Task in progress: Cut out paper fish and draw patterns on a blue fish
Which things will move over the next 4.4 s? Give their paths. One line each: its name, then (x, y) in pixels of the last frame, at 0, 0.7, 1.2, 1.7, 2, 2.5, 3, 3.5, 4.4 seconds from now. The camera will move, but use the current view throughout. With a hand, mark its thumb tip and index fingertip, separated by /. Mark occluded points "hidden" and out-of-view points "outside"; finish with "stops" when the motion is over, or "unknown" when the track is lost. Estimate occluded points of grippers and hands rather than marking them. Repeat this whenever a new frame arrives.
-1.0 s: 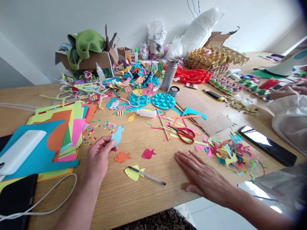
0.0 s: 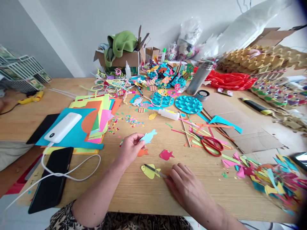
light blue paper fish: (149, 136) (153, 138) (159, 136) (159, 136) (160, 134) stops
clear ballpoint pen: (160, 174) (191, 121) (190, 123) (192, 118) (198, 113) (169, 126) (176, 128) (177, 131) (178, 138)
left hand: (147, 142)/(147, 139) (148, 141)/(149, 138) (149, 137)/(155, 134) (153, 145)/(158, 141) (159, 148)/(159, 139) (158, 148)/(158, 139) (158, 148)/(158, 140) (157, 147)/(158, 140) (160, 128)/(155, 121)
right hand: (167, 176)/(170, 183) (191, 129)/(191, 132) (190, 128)/(190, 131) (194, 126)/(195, 122) (194, 126)/(192, 116) (168, 139)/(164, 131) (174, 137)/(170, 131) (176, 143)/(178, 143) (165, 118)/(166, 111)

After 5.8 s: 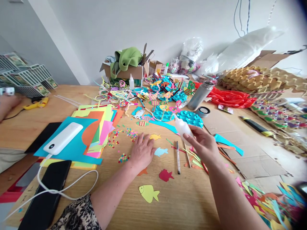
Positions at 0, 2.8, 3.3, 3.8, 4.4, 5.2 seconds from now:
white glue bottle with yellow label: (183, 128) (201, 134) (202, 134) (192, 134) (169, 130) (165, 130)
right hand: (183, 134)/(183, 126) (212, 137)/(199, 129) (212, 138)/(203, 132) (195, 139)/(195, 130) (170, 135)/(170, 128) (166, 132)/(164, 126)

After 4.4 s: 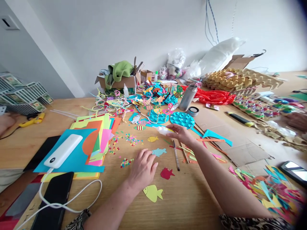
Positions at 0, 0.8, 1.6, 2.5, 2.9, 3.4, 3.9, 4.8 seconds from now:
clear ballpoint pen: (176, 155) (176, 155) (176, 155) (176, 155) (176, 156) (183, 151) (172, 143) (168, 152)
left hand: (156, 163)/(157, 157) (155, 163)/(156, 156) (152, 158)/(153, 152) (153, 159)/(155, 153) (156, 163)/(158, 157) (156, 165)/(158, 159) (158, 166)/(159, 155) (157, 163)/(157, 153)
right hand: (166, 135)/(166, 129) (162, 133)/(160, 128) (162, 134)/(159, 127) (174, 141)/(170, 144) (175, 155)/(176, 158) (178, 149)/(180, 153) (169, 143)/(166, 141) (164, 152)/(161, 149)

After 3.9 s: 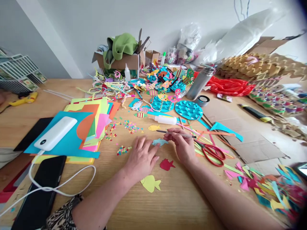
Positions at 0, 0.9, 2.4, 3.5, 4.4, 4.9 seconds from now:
clear ballpoint pen: (176, 134) (170, 143) (173, 140) stops
right hand: (172, 132)/(169, 131) (166, 142)/(162, 139) (165, 137)/(168, 141) stops

